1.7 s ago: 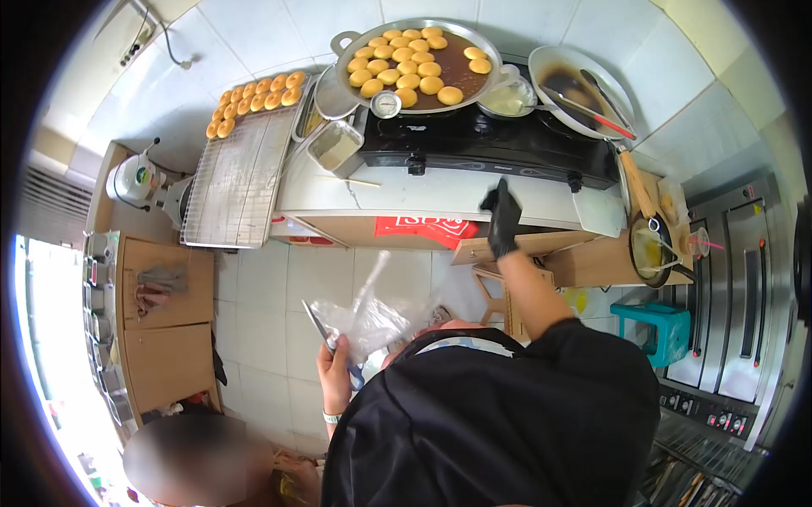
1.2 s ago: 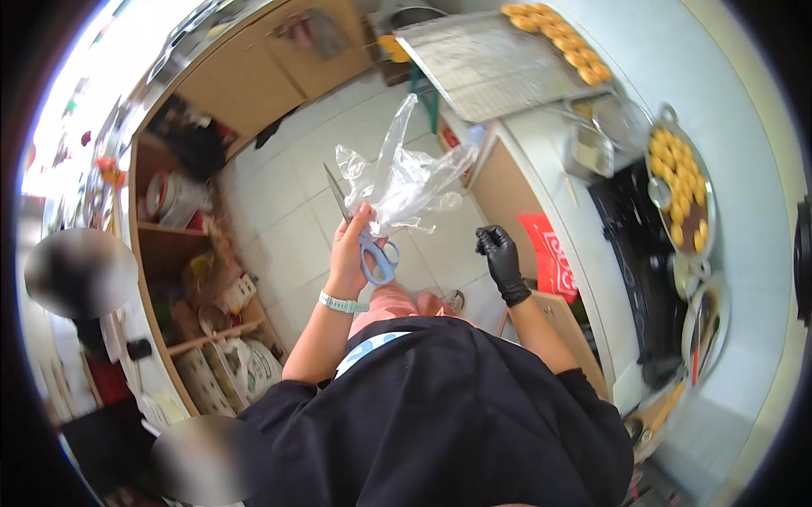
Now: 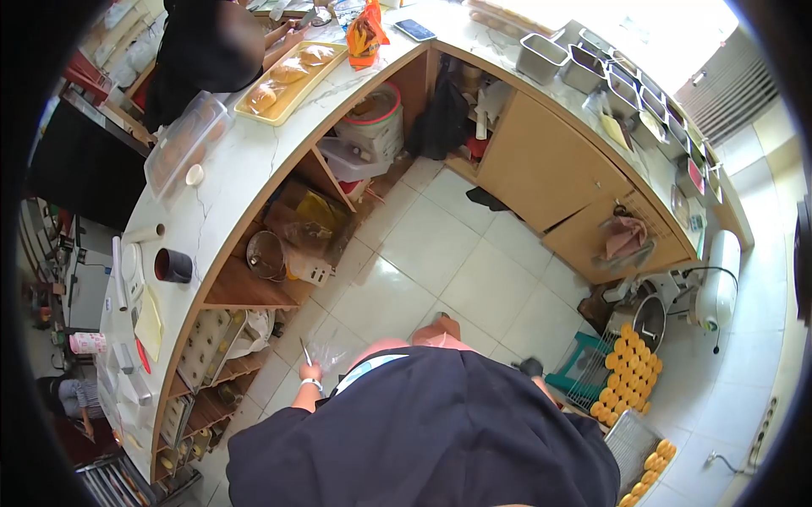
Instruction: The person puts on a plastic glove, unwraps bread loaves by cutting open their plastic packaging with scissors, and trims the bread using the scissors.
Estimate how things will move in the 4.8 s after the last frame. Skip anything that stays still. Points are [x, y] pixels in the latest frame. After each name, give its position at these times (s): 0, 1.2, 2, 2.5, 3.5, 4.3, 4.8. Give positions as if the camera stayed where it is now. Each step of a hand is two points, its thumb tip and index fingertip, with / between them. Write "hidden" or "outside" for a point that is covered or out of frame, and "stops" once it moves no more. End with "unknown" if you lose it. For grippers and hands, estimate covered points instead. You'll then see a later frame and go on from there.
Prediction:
blue-handled scissors: [307, 356] hidden hidden [375, 194] [530, 182] [509, 128] [500, 151]
clear plastic glove: [326, 355] hidden hidden [390, 176] [483, 134] [485, 134] [469, 145]
left hand: [315, 357]/[313, 361] [385, 240]/[382, 249] [391, 230]/[388, 239] [382, 183]/[386, 193] [484, 172]/[468, 167] [493, 156]/[490, 157] [490, 168]/[481, 162]
right hand: [509, 366]/[522, 367] [455, 87]/[455, 90] [453, 119]/[455, 126] [423, 184]/[418, 187] [520, 188]/[523, 179] [500, 152]/[502, 142] [495, 154]/[494, 142]

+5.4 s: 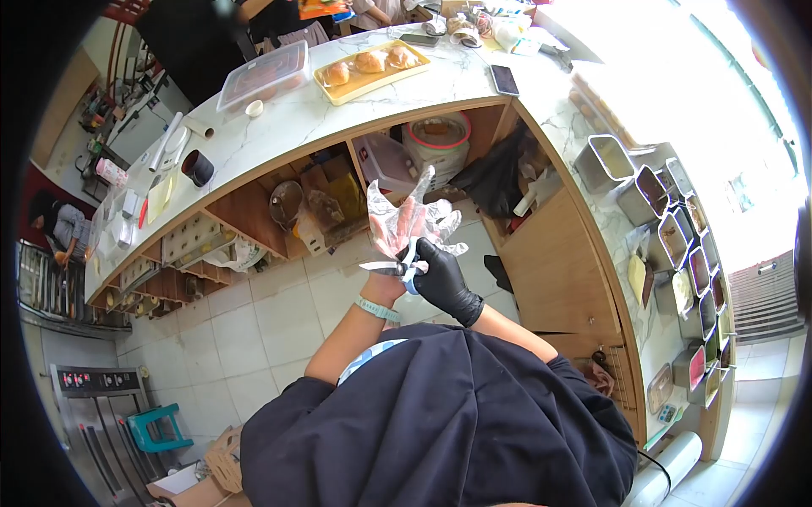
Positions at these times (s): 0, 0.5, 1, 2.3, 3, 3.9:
blue-handled scissors: [400, 269] [414, 267] [459, 271] [471, 128] [506, 112] [559, 119]
clear plastic glove: [409, 224] [408, 240] [430, 253] [425, 114] [476, 91] hidden
left hand: [371, 218]/[412, 200] [393, 214]/[416, 201] [415, 225]/[431, 223] [396, 107]/[422, 102] [450, 76]/[471, 73] [385, 85]/[376, 80]
right hand: [412, 267]/[411, 253] [401, 285]/[412, 276] [442, 295]/[444, 281] [443, 138]/[452, 121] [494, 111]/[495, 106] [557, 116]/[559, 114]

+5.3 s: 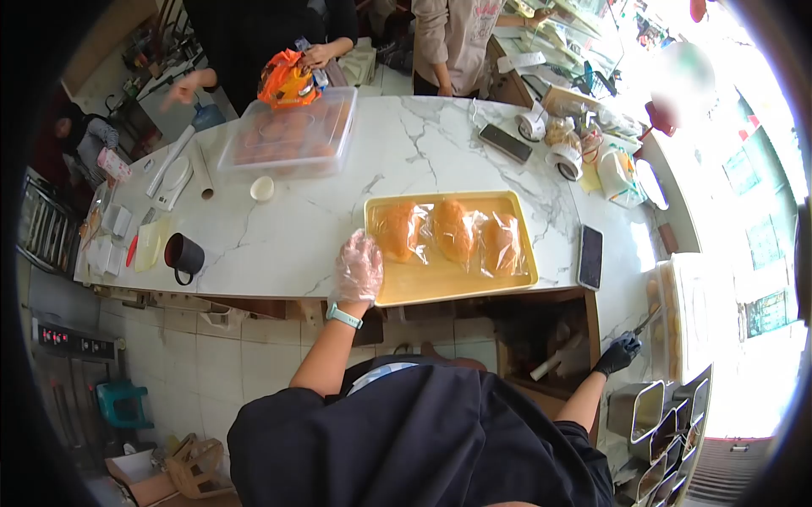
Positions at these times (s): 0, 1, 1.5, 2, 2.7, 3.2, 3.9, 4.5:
blue-handled scissors: [636, 333] hidden hidden [627, 328] [629, 327] [627, 327] [607, 323] [506, 215]
golden bread bun: [398, 232] [398, 232] [398, 232] [398, 232] [378, 225] [366, 241] [421, 256] [417, 267]
clear plastic bread wrapper: [401, 234] [401, 234] [401, 234] [401, 234] [385, 233] [366, 247] [427, 256] [416, 258]
left hand: [375, 251]/[370, 241] [393, 266]/[386, 257] [383, 263]/[373, 250] [367, 258]/[361, 257] [330, 248]/[330, 241] [321, 251]/[321, 249] [377, 242]/[380, 239] [355, 251]/[359, 246]
right hand: [631, 335]/[631, 338] [619, 330]/[631, 327] [618, 324]/[628, 324] [626, 328]/[629, 329] [624, 331]/[631, 331] [623, 334]/[631, 331] [591, 308]/[595, 309] [463, 233]/[466, 229]

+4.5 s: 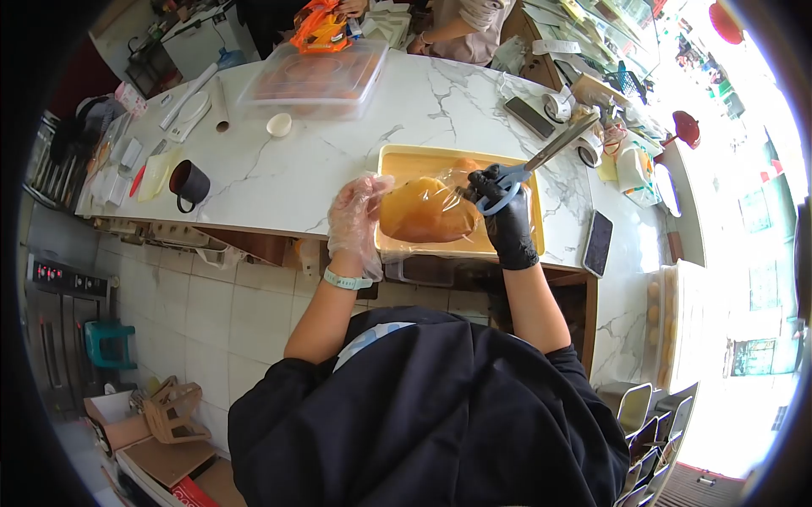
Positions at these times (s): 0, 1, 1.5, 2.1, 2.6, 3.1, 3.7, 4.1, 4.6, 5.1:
blue-handled scissors: [525, 170] [557, 187] [550, 196] [566, 180] [548, 151] [550, 156] [566, 190] [616, 245] [628, 274] [625, 277]
golden bread bun: [426, 212] [471, 231] [460, 226] [465, 197] [468, 190] [463, 198] [432, 192] [391, 180] [396, 175] [399, 173]
clear plastic bread wrapper: [426, 203] [465, 235] [462, 228] [454, 199] [467, 199] [469, 191] [474, 199] [556, 185] [562, 216] [560, 218]
left hand: [366, 182]/[371, 179] [420, 193]/[450, 176] [426, 173]/[428, 177] [387, 159]/[390, 158] [425, 206]/[424, 179] [437, 216]/[429, 181] [423, 201]/[426, 179] [386, 184]/[389, 178] [391, 183]/[396, 175] [396, 187]/[396, 176]
right hand: [479, 180]/[482, 178] [519, 191]/[508, 185] [506, 203]/[507, 190] [522, 175]/[523, 177] [509, 161]/[505, 155] [510, 165]/[502, 159] [529, 180]/[535, 180] [596, 222]/[595, 217] [609, 253]/[604, 245] [602, 254]/[603, 248]

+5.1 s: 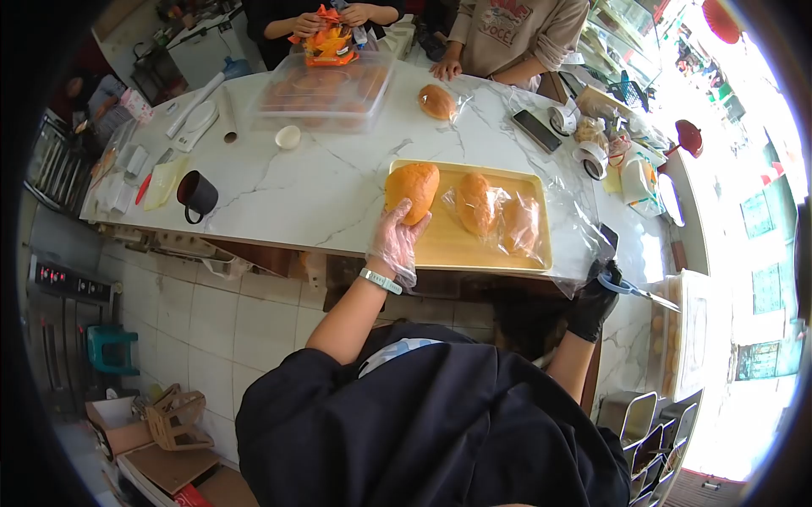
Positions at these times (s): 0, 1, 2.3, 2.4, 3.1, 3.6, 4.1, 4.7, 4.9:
blue-handled scissors: [631, 289] [626, 286] [635, 287] [631, 273] [599, 220] [592, 216] [530, 182] [464, 205] [479, 210]
golden bread bun: [411, 190] [420, 200] [415, 176] [421, 182] [428, 205] [428, 202] [414, 205] [429, 218] [442, 218]
clear plastic bread wrapper: [567, 232] [557, 230] [560, 238] [551, 223] [497, 213] [497, 215] [485, 215] [504, 221] [517, 222]
left hand: [408, 204]/[407, 192] [385, 198]/[409, 192] [402, 180]/[402, 172] [403, 188]/[409, 174] [399, 210]/[417, 185] [403, 212]/[417, 182] [402, 208]/[406, 196] [422, 219]/[425, 207] [434, 223]/[434, 203]
right hand: [608, 267]/[609, 261] [612, 272]/[607, 261] [605, 268]/[611, 262] [609, 256]/[612, 250] [573, 214]/[573, 209] [566, 209]/[568, 210] [528, 188]/[544, 177] [454, 221]/[474, 207] [481, 221]/[499, 208]

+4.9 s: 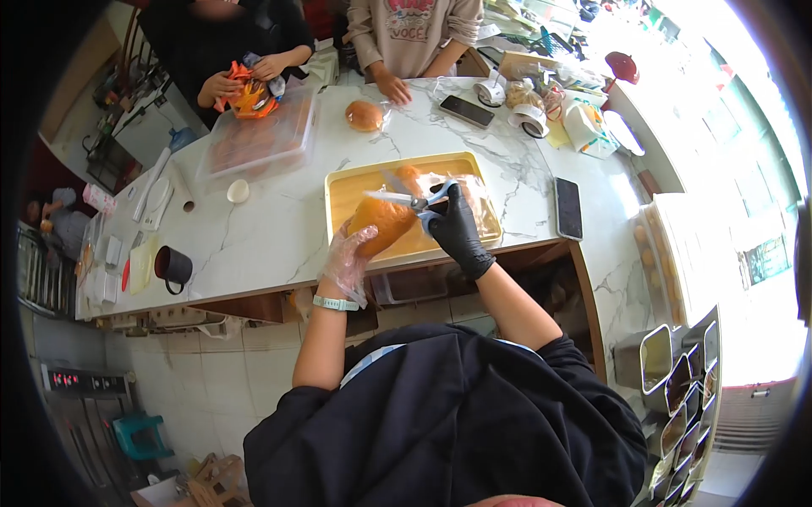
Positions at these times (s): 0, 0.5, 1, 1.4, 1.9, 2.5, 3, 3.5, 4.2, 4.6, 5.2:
blue-handled scissors: [416, 204] [444, 189] [452, 191] [448, 204] [476, 218] [470, 236] [451, 244] [468, 263] [488, 339] [552, 352] [540, 328]
golden bread bun: [382, 222] [399, 218] [404, 218] [405, 235] [417, 235] [447, 217] [448, 227] [435, 233] [456, 314] [516, 337] [521, 335]
clear plastic bread wrapper: [457, 203] [448, 201] [438, 198] [427, 198] [452, 186] [469, 181] [460, 192] [449, 198] [489, 287] [530, 330] [524, 326]
left hand: [373, 229]/[372, 211] [384, 235]/[380, 205] [406, 235]/[388, 206] [395, 243]/[408, 222] [414, 250]/[433, 213] [444, 238]/[446, 216] [447, 251]/[448, 231] [434, 242]/[437, 227] [468, 326]/[461, 311] [527, 347]/[515, 334] [533, 350]/[521, 320]
right hand: [421, 213]/[435, 195] [445, 199]/[452, 182] [449, 200]/[456, 184] [435, 216]/[443, 195] [448, 227]/[460, 205] [473, 225]/[487, 204] [469, 244]/[474, 230] [458, 262]/[471, 240] [473, 354]/[477, 339] [530, 360]/[541, 333] [531, 338]/[539, 327]

